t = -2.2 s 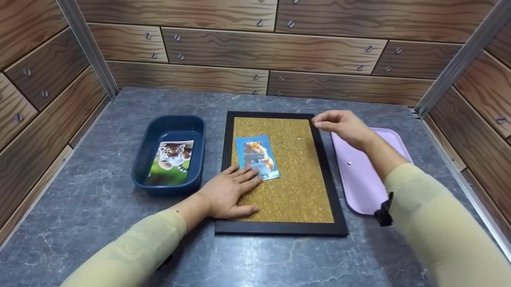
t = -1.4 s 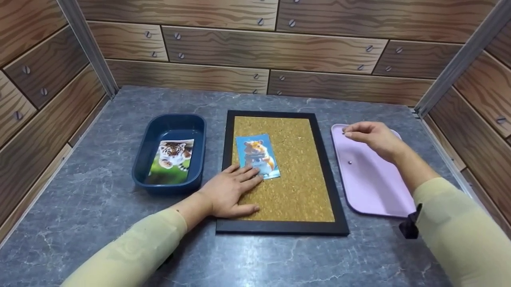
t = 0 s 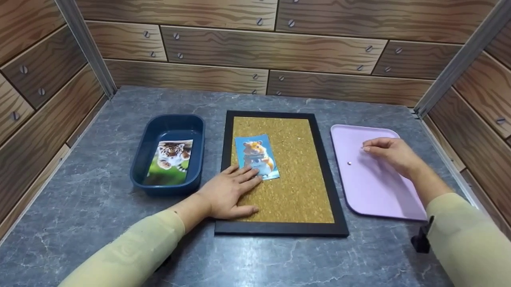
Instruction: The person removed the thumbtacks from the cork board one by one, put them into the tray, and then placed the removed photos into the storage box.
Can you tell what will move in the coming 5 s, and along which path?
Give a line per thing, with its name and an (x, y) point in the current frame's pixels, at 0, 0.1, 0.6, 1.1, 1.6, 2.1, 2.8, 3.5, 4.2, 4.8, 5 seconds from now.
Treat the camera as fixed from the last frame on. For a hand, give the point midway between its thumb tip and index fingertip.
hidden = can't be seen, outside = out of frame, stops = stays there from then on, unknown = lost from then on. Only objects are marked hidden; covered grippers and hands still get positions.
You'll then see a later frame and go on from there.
small metal thumbtack: (362, 148) (361, 148) (361, 152) (358, 159) stops
right hand: (367, 151) (367, 151) (366, 155) (363, 160) (363, 162) (363, 162) (362, 162) (362, 147) (324, 122) (305, 122) (297, 124)

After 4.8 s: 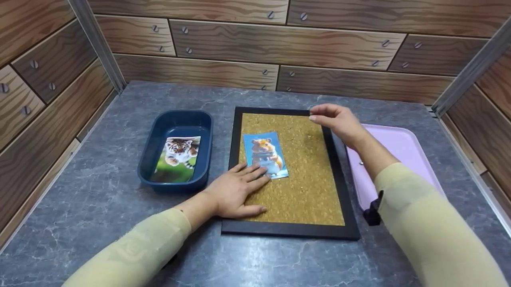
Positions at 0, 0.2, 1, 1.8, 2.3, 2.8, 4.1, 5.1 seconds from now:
right hand: (316, 120) (308, 122) (293, 129) (285, 137) (285, 139) (284, 142) (288, 159) (288, 164)

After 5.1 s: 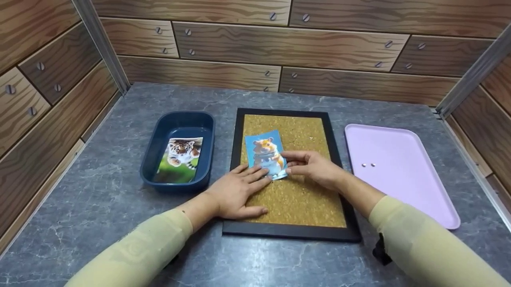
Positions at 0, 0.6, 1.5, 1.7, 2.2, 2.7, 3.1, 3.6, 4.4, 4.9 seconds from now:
blue hamster photo: (266, 156) (266, 156) (268, 155) (268, 155) (269, 154) (269, 153) (269, 153) (269, 151) (268, 142) (254, 134)
right hand: (290, 166) (290, 166) (292, 166) (292, 166) (292, 165) (292, 164) (292, 163) (293, 162) (291, 153) (279, 147)

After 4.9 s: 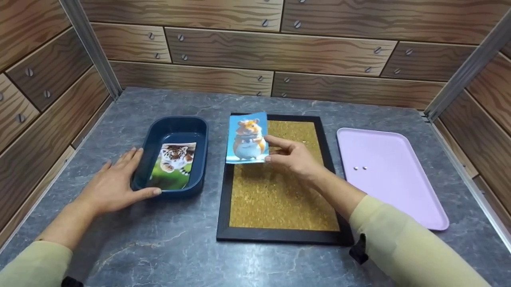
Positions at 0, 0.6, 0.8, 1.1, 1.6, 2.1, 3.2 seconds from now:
blue hamster photo: (248, 139) (220, 136) (213, 138) (205, 140) (195, 143) (185, 147) hidden
right hand: (272, 152) (247, 149) (239, 151) (232, 153) (221, 157) (210, 158) unknown

